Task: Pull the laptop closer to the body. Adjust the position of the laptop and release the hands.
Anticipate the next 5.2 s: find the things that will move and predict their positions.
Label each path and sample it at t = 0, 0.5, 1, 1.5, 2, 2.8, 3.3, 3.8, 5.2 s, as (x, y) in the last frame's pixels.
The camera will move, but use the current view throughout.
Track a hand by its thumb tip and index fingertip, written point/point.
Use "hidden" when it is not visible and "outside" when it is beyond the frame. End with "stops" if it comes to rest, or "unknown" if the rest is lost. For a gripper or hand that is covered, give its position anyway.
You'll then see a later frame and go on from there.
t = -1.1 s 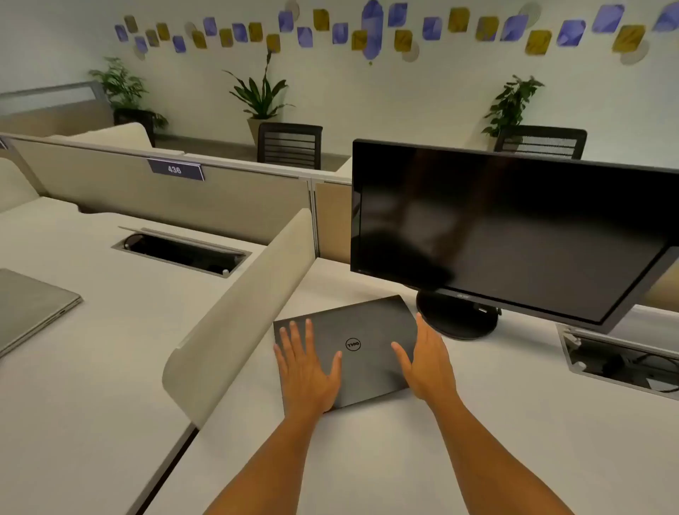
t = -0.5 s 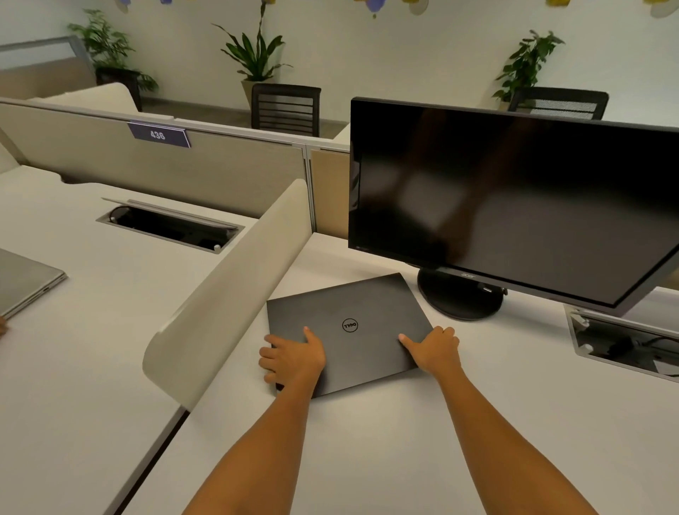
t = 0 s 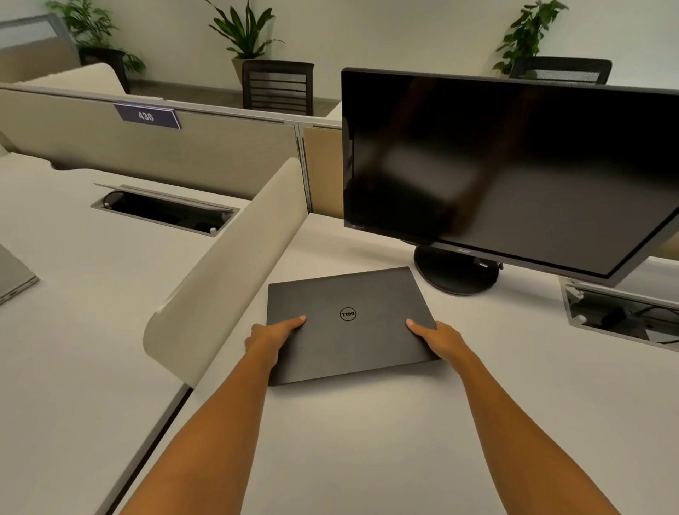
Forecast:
dark gray Dell laptop: (349, 322) (371, 357) (410, 427) (425, 493) (425, 505) (423, 499) (425, 503) outside outside
left hand: (304, 319)/(268, 336) (325, 350)/(292, 356) (354, 416)/(320, 412) (363, 468)/(335, 446) (363, 481)/(330, 464) (350, 484)/(323, 425) (362, 506)/(322, 423) outside/(327, 430) outside/(325, 454)
right hand: (408, 321)/(423, 327) (448, 372)/(450, 374) (507, 461)/(508, 463) outside outside outside/(547, 500) outside/(555, 497) outside outside

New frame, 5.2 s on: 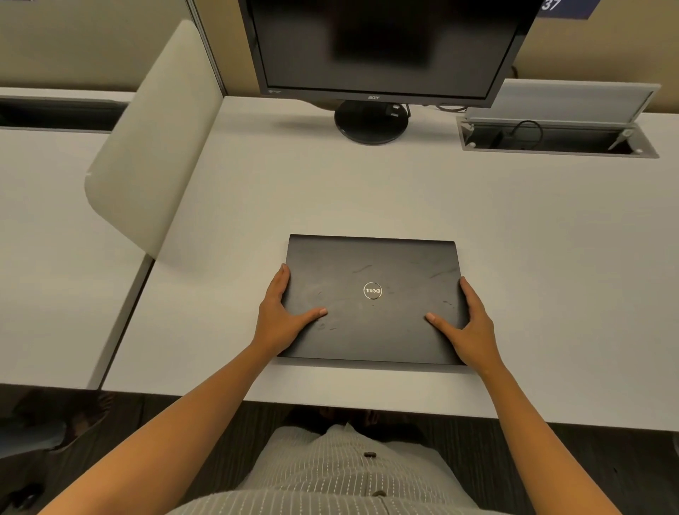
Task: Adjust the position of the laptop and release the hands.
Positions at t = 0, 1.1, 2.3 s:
left hand: (323, 310)/(283, 267) (321, 309)/(283, 268) (321, 303)/(298, 266)

